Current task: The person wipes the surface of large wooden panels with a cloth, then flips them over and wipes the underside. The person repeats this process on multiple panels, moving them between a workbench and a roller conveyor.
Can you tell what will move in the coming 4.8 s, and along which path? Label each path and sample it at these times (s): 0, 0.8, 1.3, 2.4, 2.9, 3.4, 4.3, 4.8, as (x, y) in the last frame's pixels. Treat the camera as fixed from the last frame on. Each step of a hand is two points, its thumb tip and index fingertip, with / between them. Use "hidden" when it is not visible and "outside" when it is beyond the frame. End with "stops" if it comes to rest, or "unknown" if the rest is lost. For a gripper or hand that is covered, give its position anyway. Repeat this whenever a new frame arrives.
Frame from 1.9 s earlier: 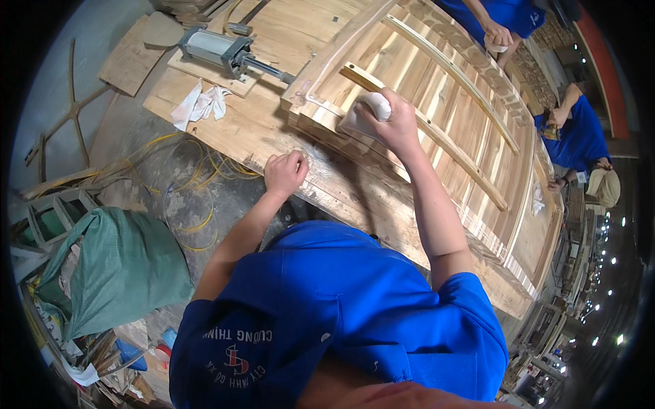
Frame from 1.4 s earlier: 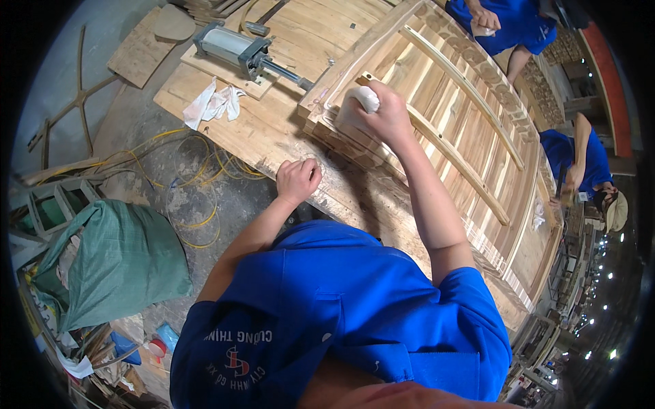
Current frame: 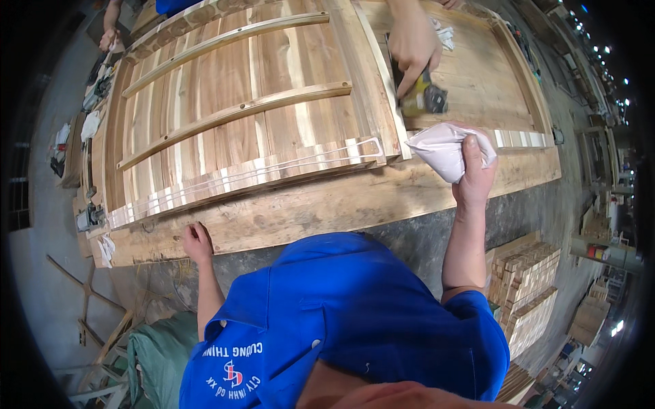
white plastic glue bag: (448, 150) (394, 107) (374, 47) outside outside outside (407, 198) (407, 198)
left hand: (196, 220)/(196, 224) (200, 220)/(203, 228) (200, 221)/(202, 229) (220, 223)/(217, 227) (220, 226)/(216, 229) (219, 218)/(216, 223) (281, 215)/(282, 208) (284, 214)/(286, 207)
right hand: (469, 134)/(457, 125) (387, 96)/(394, 94) (368, 36)/(376, 37) outside outside outside (390, 270)/(368, 257) (322, 318)/(319, 312)

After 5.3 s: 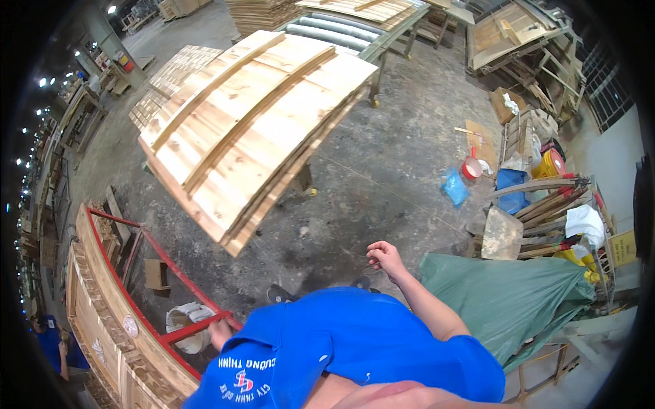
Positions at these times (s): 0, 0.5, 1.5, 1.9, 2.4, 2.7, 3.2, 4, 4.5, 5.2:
large wooden panel with two battens: (363, 6) (363, 6) (363, 6) (363, 6) (370, 9) (363, 13) (363, 11) (370, 6) outside outside
left hand: (221, 315)/(218, 318) (382, 164)/(378, 163) (422, 68)/(418, 69) (371, 23)/(369, 24) (358, 20)/(361, 26) (359, 14)/(362, 22) (359, 14)/(361, 24) outside/(358, 5) outside outside
right hand: (367, 251)/(365, 249) (450, 210)/(452, 210) (477, 83)/(478, 81) (450, 29)/(450, 30) (428, 9)/(426, 11) (412, 5)/(410, 9) (416, 2)/(415, 4) outside outside outside

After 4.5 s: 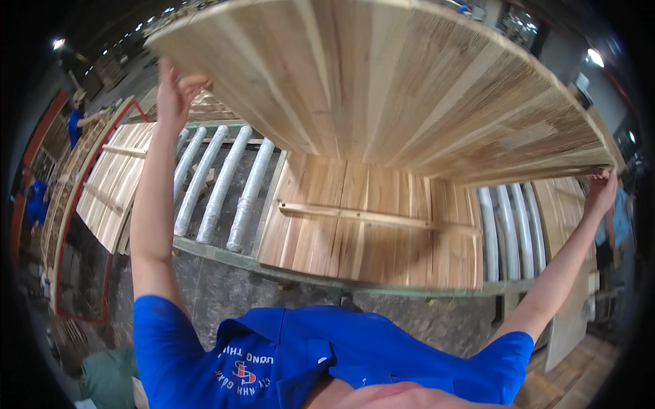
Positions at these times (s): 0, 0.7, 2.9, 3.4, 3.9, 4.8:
large wooden panel with two battens: (389, 92) (344, 81) hidden hidden (28, 243) (46, 241)
left hand: (147, 80)/(174, 80) (248, 105)/(245, 102) unknown
right hand: (599, 146)/(592, 137) (477, 149)/(473, 145) unknown

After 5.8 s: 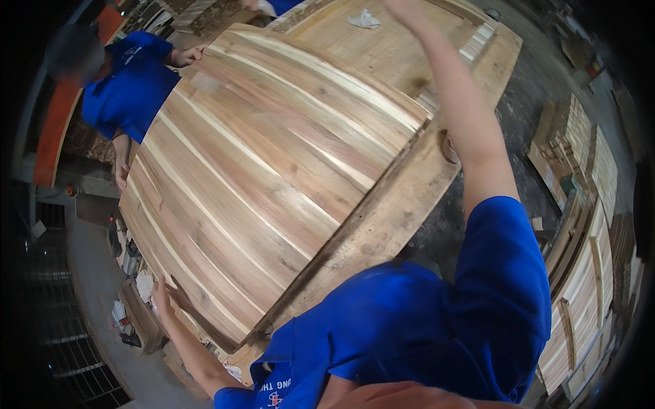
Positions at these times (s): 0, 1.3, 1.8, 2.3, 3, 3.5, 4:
white plastic glue bag: (448, 148) (450, 147) (485, 108) (473, 60) (339, 10) (277, 26) (268, 27)
large wooden panel with two battens: (261, 174) (267, 159) stops
left hand: (161, 270)/(159, 274) (403, 138)/(382, 119) (427, 192)/(425, 190) (458, 177)/(453, 174) (420, 192)/(418, 188) (427, 200)/(424, 195) (430, 205)/(424, 202)
right hand: outside (452, 144)/(450, 138) (481, 95)/(471, 95) (468, 64)/(453, 69) (332, 6)/(323, 13) (268, 25)/(271, 23) (263, 33)/(265, 22)

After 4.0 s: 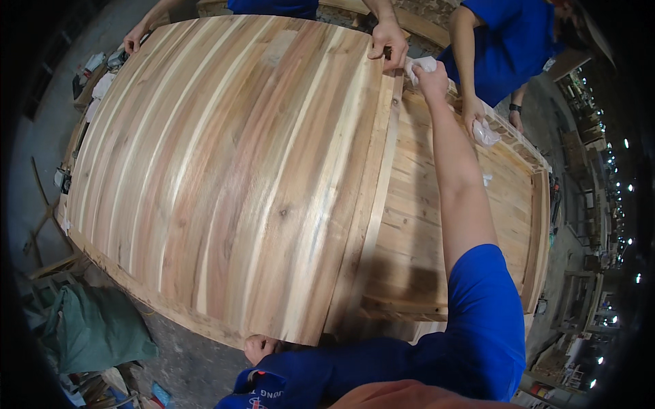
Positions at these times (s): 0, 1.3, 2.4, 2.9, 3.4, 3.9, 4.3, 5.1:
white plastic glue bag: (421, 67) (398, 289) (505, 343) (539, 332) (545, 331) (534, 337) (505, 348) (386, 351)
left hand: (277, 343)/(275, 338) (278, 335)/(278, 331) (370, 348)/(373, 345) (376, 342)/(380, 336) (375, 342)/(377, 335) (378, 340)/(379, 334) (355, 342)/(355, 336) (331, 338)/(330, 336)
right hand: (410, 65)/(428, 62) (388, 259)/(398, 242) (486, 318)/(495, 309) (528, 315)/(533, 311) (537, 317)/(541, 315) (524, 322)/(530, 316) (495, 326)/(502, 317) (381, 324)/(385, 309)

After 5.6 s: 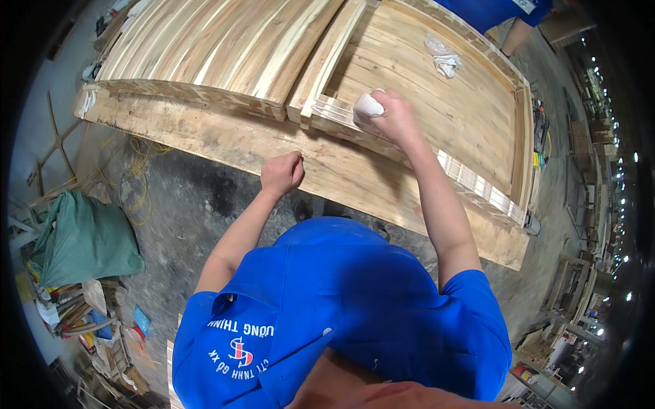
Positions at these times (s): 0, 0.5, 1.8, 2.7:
white plastic glue bag: (368, 109) (413, 181) (297, 185) hidden
large wooden panel with two battens: hidden hidden outside (246, 403)
left hand: (302, 160)/(301, 155) (393, 203)/(379, 158) (296, 227)/(303, 224) outside
right hand: (368, 110)/(372, 100) (421, 164)/(393, 148) (256, 356)/(261, 352) (170, 372)/(169, 362)

